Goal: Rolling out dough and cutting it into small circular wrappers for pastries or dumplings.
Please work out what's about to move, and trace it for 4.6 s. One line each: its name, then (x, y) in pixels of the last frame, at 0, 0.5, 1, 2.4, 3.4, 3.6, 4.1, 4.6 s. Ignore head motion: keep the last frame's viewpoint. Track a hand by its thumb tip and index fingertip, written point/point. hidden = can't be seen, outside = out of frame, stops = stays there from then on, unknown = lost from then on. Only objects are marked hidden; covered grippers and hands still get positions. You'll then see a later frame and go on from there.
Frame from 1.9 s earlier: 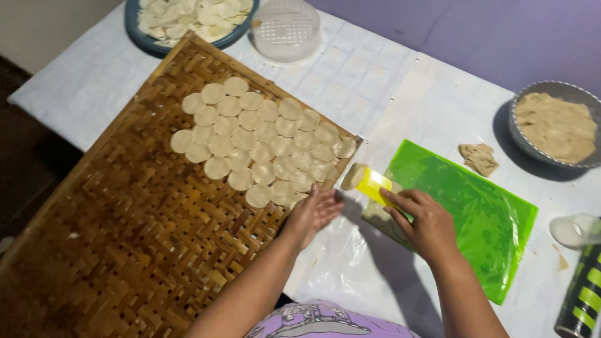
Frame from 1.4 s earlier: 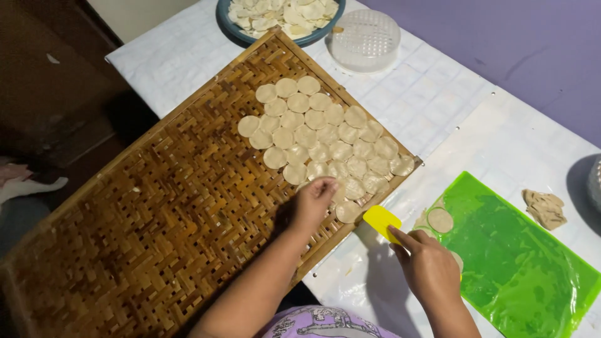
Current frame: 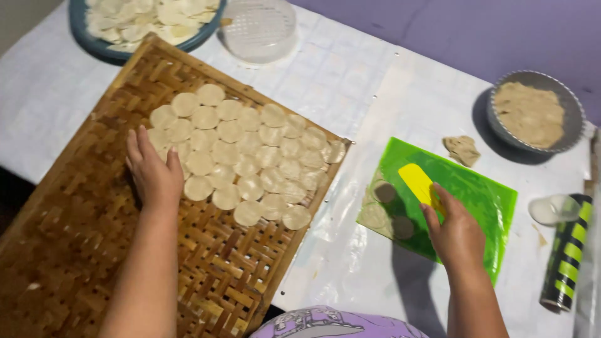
yellow plastic spatula: (423, 190) (409, 216) (405, 202) (361, 216) (445, 254) (435, 252) (421, 241) (383, 240)
round dough wrapper: (384, 192) (384, 192) (381, 188) (132, 155) (128, 158) stops
round dough wrapper: (402, 227) (402, 227) (402, 227) (402, 227) (402, 227) (402, 227) (405, 234) (348, 227)
left hand: (175, 152)/(141, 127) (306, 229)/(307, 209) (321, 231)/(319, 209) (120, 151)/(123, 147) (337, 257)/(345, 242) (338, 258)/(346, 246) (328, 246)/(336, 234) (334, 225)/(337, 219)
right hand: (424, 210)/(434, 188) (410, 228)/(411, 218) (408, 220)/(411, 205) (367, 232)/(369, 213) (452, 267)/(451, 257) (440, 266)/(440, 255) (429, 259)/(428, 243) (390, 262)/(391, 241)

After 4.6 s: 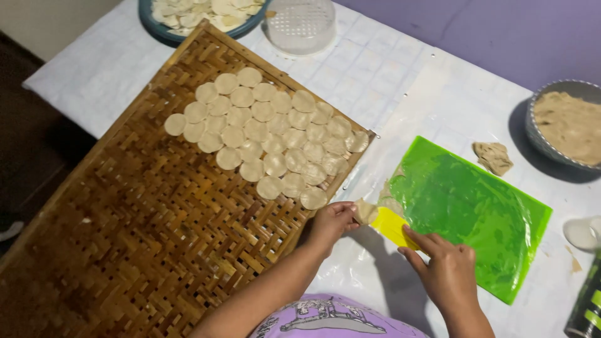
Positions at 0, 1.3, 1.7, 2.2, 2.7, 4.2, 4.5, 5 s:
yellow plastic spatula: (398, 230) (384, 214) (423, 202) (430, 233) (399, 237) (436, 234) (487, 202) (507, 165)
round dough wrapper: (364, 211) (187, 105) (179, 105) stops
thin dough trimming: (387, 191) (387, 191) (387, 191) (387, 191) (373, 226) (410, 223) (471, 180) (498, 148)
left hand: (352, 212)/(355, 207) (173, 106)/(175, 101) (190, 113)/(168, 93) (322, 202)/(328, 185) (347, 235)/(358, 226) stops
right hand: (401, 252)/(406, 232) (389, 231)/(393, 216) (425, 221)/(436, 205) (431, 249)/(435, 238) (409, 255)/(406, 239) (443, 251)/(444, 228) (483, 223)/(501, 200) (517, 185)/(511, 176)

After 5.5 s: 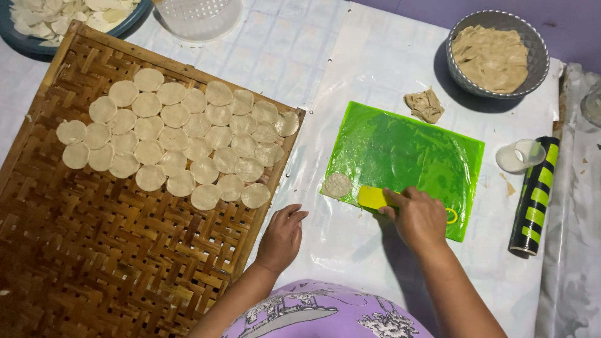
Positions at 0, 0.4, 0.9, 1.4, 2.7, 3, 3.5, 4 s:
yellow plastic spatula: (379, 199) (368, 195) (350, 188) (341, 185) (363, 176) (346, 179) (344, 182) (360, 175)
round dough wrapper: (338, 185) (338, 185) (326, 182) (303, 192) (298, 181) (306, 186) (298, 186) (284, 185)
left hand: (298, 225)/(307, 215) (297, 225)/(306, 215) (285, 197)/(292, 184) (293, 185)/(298, 182) (284, 182)/(290, 176) (298, 186)/(299, 179) (294, 192)/(293, 179) (287, 195)/(289, 190)
right hand: (386, 211)/(386, 194) (374, 207)/(375, 190) (358, 202)/(356, 180) (348, 205)/(348, 177) (338, 191)/(339, 193) (323, 195)/(321, 193) (320, 201)/(324, 197) (341, 188)/(351, 196)

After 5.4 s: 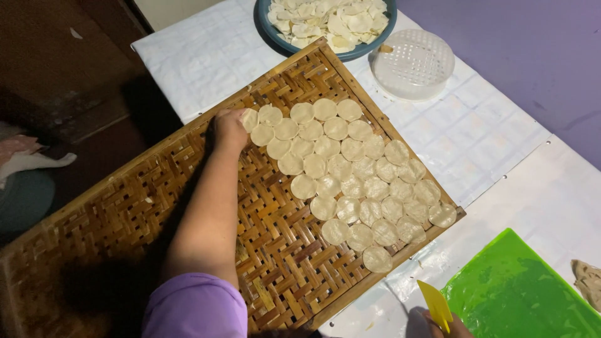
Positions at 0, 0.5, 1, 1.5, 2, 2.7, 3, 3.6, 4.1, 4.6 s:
yellow plastic spatula: (437, 307) (452, 313) outside outside outside outside stops
green and black striped rolling pin: outside outside outside outside outside outside outside (534, 318) (532, 302) (527, 314)
lump of dough: (589, 282) (589, 282) (589, 282) (583, 298) outside outside stops
round dough wrapper: (248, 119) (261, 120) (289, 138) (289, 138) (289, 138) hidden hidden hidden hidden hidden
left hand: (232, 124)/(244, 114) (284, 140)/(277, 110) (436, 328)/(444, 296) (428, 325)/(435, 292) (442, 327)/(444, 296) outside outside (587, 303)/(594, 278) (584, 275)/(587, 252) (574, 296)/(577, 269)
right hand: (429, 324)/(429, 315) outside/(465, 318) outside (594, 335)/outside outside outside outside outside outside outside

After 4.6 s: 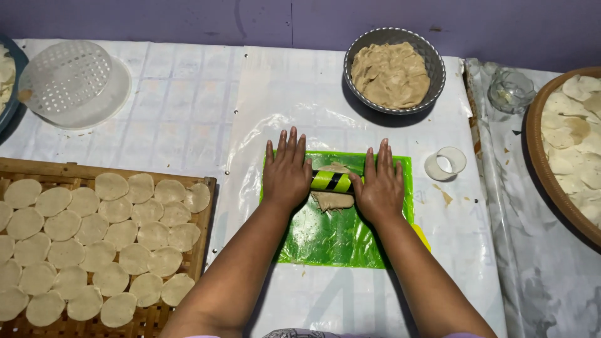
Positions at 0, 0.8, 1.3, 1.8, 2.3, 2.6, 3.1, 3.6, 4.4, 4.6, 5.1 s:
green and black striped rolling pin: (332, 181) (327, 173) (325, 170) (334, 193) (328, 202) (325, 227) (329, 230) (329, 186) (331, 149) (332, 139) (376, 171)
left hand: (309, 160)/(302, 137) (302, 147)/(294, 130) (298, 141)/(291, 119) (304, 147)/(288, 120) (303, 186)/(299, 158) (298, 235)/(296, 208) (287, 234)/(298, 218) (308, 159)/(298, 144) (314, 117)/(297, 102) (314, 143)/(300, 115) (321, 240)/(319, 233)
right hand: (352, 170)/(370, 150) (346, 154)/(354, 137) (344, 147)/(359, 131) (364, 145)/(377, 134) (349, 183)/(360, 167) (347, 238)/(365, 209) (363, 250)/(364, 224) (351, 164)/(361, 148) (338, 159)/(354, 141) (351, 163)/(359, 143) (387, 219)/(406, 196)

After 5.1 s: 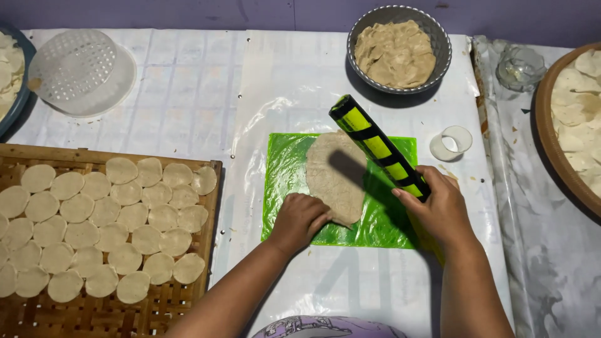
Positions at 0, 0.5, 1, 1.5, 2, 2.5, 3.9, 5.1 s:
green and black striped rolling pin: (383, 151) (339, 207) (337, 187) (333, 191) (340, 202) (334, 227) (332, 172) (332, 132)
left hand: (331, 218)/(328, 212) (306, 201)/(307, 173) (312, 162)/(307, 143) (307, 181)/(306, 158) (314, 166)/(307, 144) (312, 225)/(306, 197) (304, 144)/(298, 120) (323, 144)/(305, 117)
right hand: (395, 195)/(413, 173) (365, 228)/(367, 201) (358, 164)/(361, 153) (354, 175)/(360, 158) (363, 161)/(371, 145) (357, 218)/(365, 189) (359, 146)/(370, 130) (340, 140)/(358, 115)

